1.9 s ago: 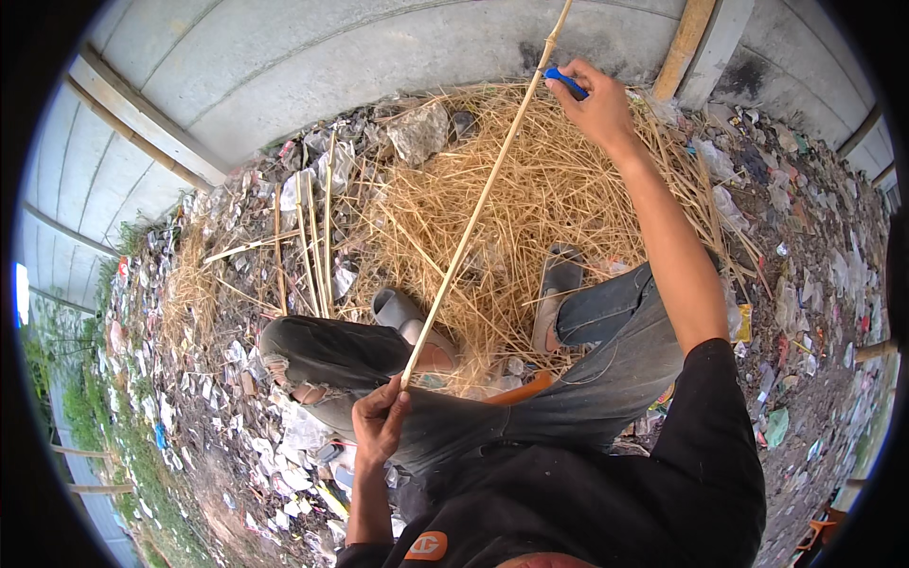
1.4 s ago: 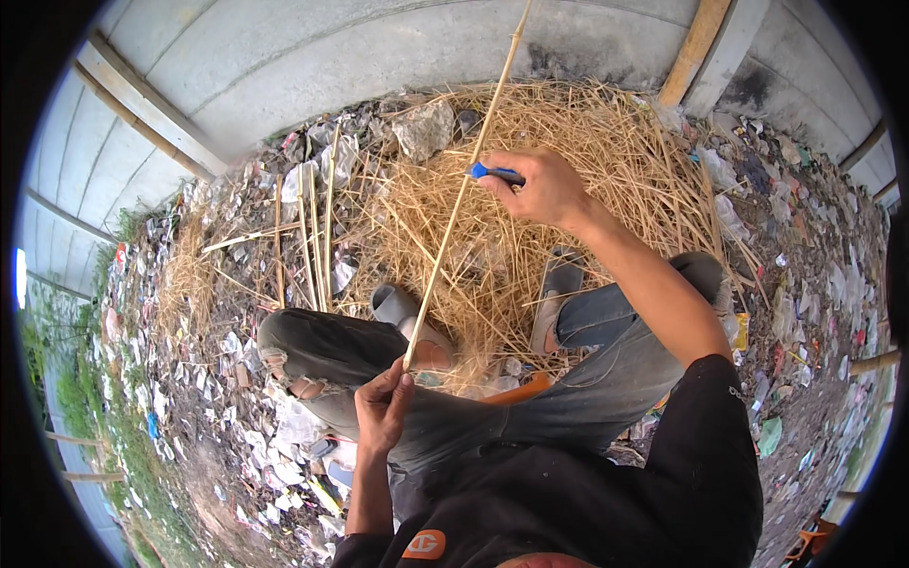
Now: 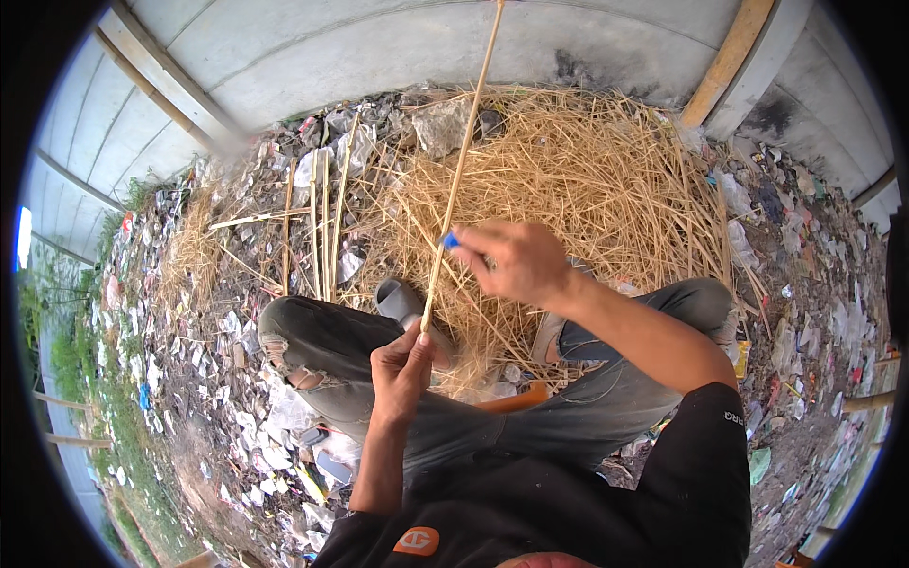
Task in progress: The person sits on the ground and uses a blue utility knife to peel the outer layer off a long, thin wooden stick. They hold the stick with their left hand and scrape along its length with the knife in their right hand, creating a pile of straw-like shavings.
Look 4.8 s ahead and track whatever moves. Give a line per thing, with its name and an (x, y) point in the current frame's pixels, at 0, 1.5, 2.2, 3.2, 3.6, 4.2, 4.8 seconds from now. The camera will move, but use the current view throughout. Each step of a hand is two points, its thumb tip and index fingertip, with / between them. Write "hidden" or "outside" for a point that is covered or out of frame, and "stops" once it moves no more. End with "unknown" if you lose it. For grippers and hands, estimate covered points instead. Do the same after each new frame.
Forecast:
long thin bamboo stick: (460, 168) (460, 167) (458, 166) (457, 166) (463, 166) (465, 158) (491, 159)
blue utility knife: (463, 247) (466, 263) (463, 274) (461, 295) (467, 300) (469, 304) (473, 297)
left hand: (430, 335)/(437, 320) (430, 323)/(442, 308) (431, 315)/(442, 298) (435, 321)/(441, 300) (438, 323)/(446, 302) (437, 322)/(449, 310) (448, 322)/(448, 301)
right hand: (467, 243)/(465, 230) (464, 269)/(463, 250) (468, 281)/(467, 266) (462, 307)/(459, 292) (459, 313)/(463, 302) (458, 319)/(460, 305) (451, 317)/(463, 304)

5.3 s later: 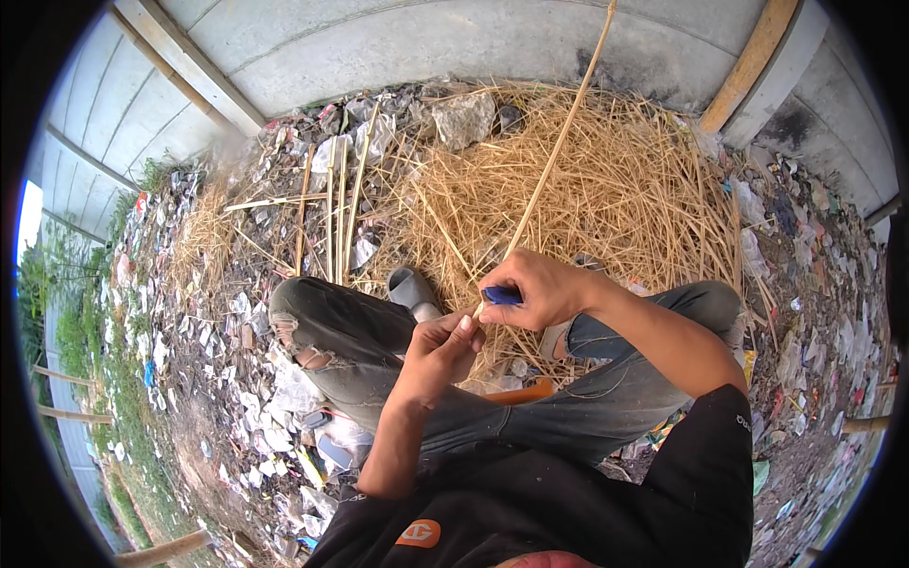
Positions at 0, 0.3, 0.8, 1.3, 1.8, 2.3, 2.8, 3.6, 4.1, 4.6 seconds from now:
long thin bamboo stick: (551, 162) (523, 156) (480, 153) (497, 148) (492, 138) (495, 151) (500, 156) (502, 152) (505, 154) (502, 140)
blue utility knife: (501, 295) (500, 304) (494, 244) (471, 289) (471, 273) (476, 271) (471, 278) (500, 281) (495, 233) (494, 211)
left hand: (468, 317)/(491, 321) (455, 304)/(475, 304) (453, 297)/(458, 277) (462, 303)/(466, 284) (458, 305)/(463, 287) (461, 299)/(469, 284) (463, 290)/(472, 279) (467, 290)/(463, 267) (470, 293)/(465, 274) (460, 292)/(462, 271)
right hand: (485, 327)/(506, 313) (487, 335)/(505, 320) (484, 245)/(500, 243) (476, 273)/(489, 274) (474, 261)/(490, 261) (475, 272)/(482, 278) (472, 276)/(487, 293) (485, 296)/(499, 293) (488, 246)/(509, 255) (482, 237)/(502, 248)

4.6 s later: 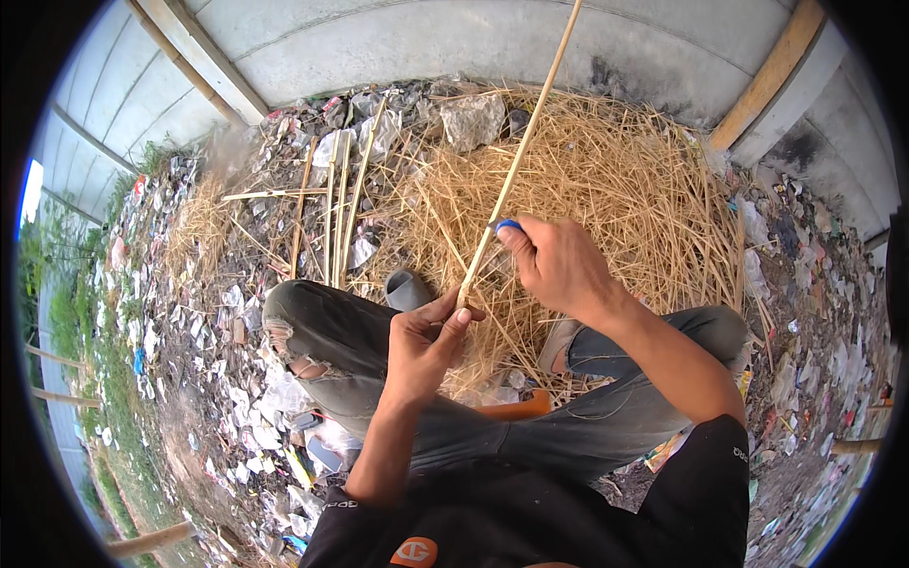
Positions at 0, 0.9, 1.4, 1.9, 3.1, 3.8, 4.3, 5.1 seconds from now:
long thin bamboo stick: (521, 151) (566, 175) (521, 168) (529, 173) (547, 200) (530, 170) (546, 181) (532, 163)
blue utility knife: (508, 226) (507, 303) (535, 222) (509, 256) (503, 290) (560, 196) (553, 210) (489, 292)
left hand: (468, 309)/(470, 286) (494, 331)/(489, 312) (477, 316)/(481, 294) (476, 329)/(463, 305) (479, 329)/(473, 300) (467, 330)/(462, 308) (463, 345)/(452, 322) (471, 319)/(457, 298)
right hand: (495, 253)/(513, 265) (499, 319)/(507, 315) (525, 227)/(538, 248) (506, 243)/(527, 265) (491, 307)/(507, 304) (544, 197)/(558, 219) (539, 210)/(552, 237) (490, 271)/(508, 285)

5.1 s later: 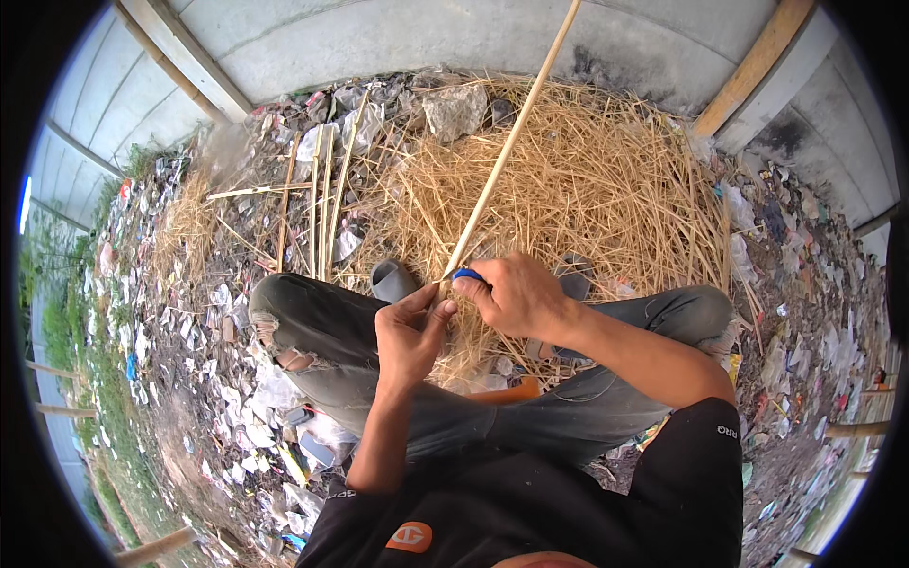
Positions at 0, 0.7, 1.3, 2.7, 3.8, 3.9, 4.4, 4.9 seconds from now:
long thin bamboo stick: (507, 149) (507, 167) (508, 159) (502, 159) (482, 168) (478, 167) (506, 169) (507, 156)
blue utility knife: (469, 277) (482, 262) (516, 212) (494, 209) (487, 251) (492, 241) (534, 182) (476, 263)
left hand: (452, 305)/(438, 285) (449, 303)/(436, 282) (447, 309)/(435, 290) (445, 309)/(429, 289) (441, 308)/(445, 297) (437, 306)/(449, 302) (446, 310)/(457, 333) (451, 302)/(461, 322)
right hand: (469, 256)/(487, 270) (455, 276)/(492, 283) (496, 219)/(519, 233) (483, 214)/(502, 238) (466, 257)/(484, 280) (472, 241)/(494, 261) (515, 185)/(533, 208) (467, 262)/(488, 264)

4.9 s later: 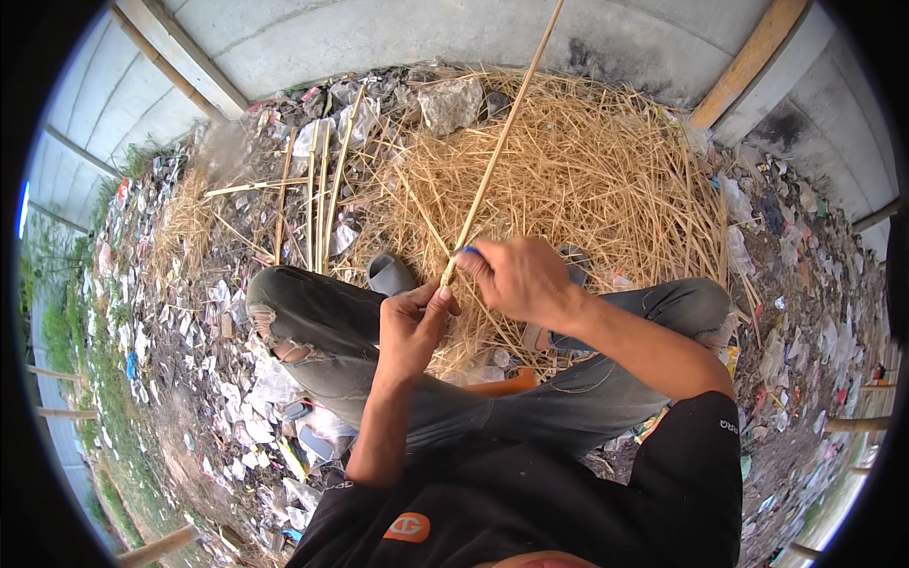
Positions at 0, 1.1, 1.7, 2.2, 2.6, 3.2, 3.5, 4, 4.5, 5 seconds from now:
long thin bamboo stick: (500, 146) (477, 152) (492, 150) (524, 148) (488, 144) (482, 144) (513, 172) (509, 206) (489, 198) (448, 244)
blue utility knife: (470, 253) (467, 218) (483, 274) (479, 269) (479, 242) (465, 249) (552, 148) (601, 113) (599, 119) (501, 207)
left hand: (445, 291)/(455, 312) (439, 290)/(448, 299) (445, 287)/(454, 299) (458, 298)/(461, 290) (432, 290)/(451, 288) (430, 293)/(429, 284) (423, 330)/(427, 315) (390, 364)/(392, 354) (368, 393)/(370, 393) (426, 347)/(422, 307)
right hand: (461, 251)/(482, 254) (463, 223)/(485, 235) (452, 255)/(483, 284) (456, 292)/(477, 296) (462, 247)/(480, 256) (465, 235)/(484, 234) (530, 156)/(544, 180) (582, 120)/(587, 139) (565, 101)/(569, 122) (457, 222)/(468, 233)

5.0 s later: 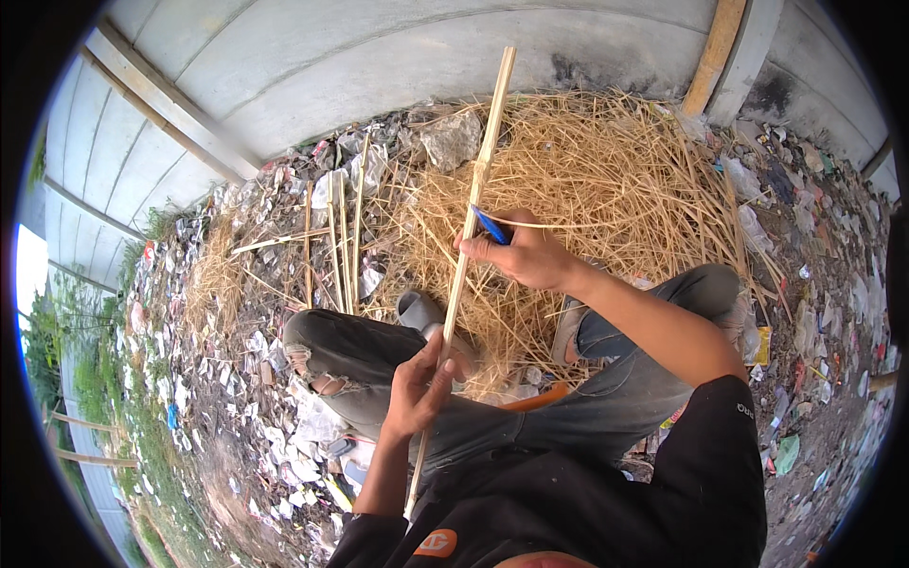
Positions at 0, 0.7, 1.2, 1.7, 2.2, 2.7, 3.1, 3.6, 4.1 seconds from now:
long thin bamboo stick: (462, 270) (502, 248) (475, 246) (362, 156) (621, 176) stops
blue utility knife: (493, 229) (557, 175) (609, 150) (704, 306) (642, 425) stops
machete: hidden hidden hidden hidden (689, 354) (683, 359) (793, 264) (735, 253) (664, 277)
left hand: (453, 365)/(446, 331) (461, 357)/(455, 325) (377, 363)/(380, 322) (327, 156)/(353, 140) (628, 197)/(625, 194) (627, 193)/(626, 190) (628, 197)/(626, 195) stops
right hand: (464, 248)/(478, 257) (526, 153)/(530, 177) (598, 90)/(591, 114) (694, 288)/(683, 295) (649, 393)/(669, 389) (664, 368)/(656, 380) (725, 333)/(695, 341) (700, 332)/(668, 352) (671, 318)/(647, 343)

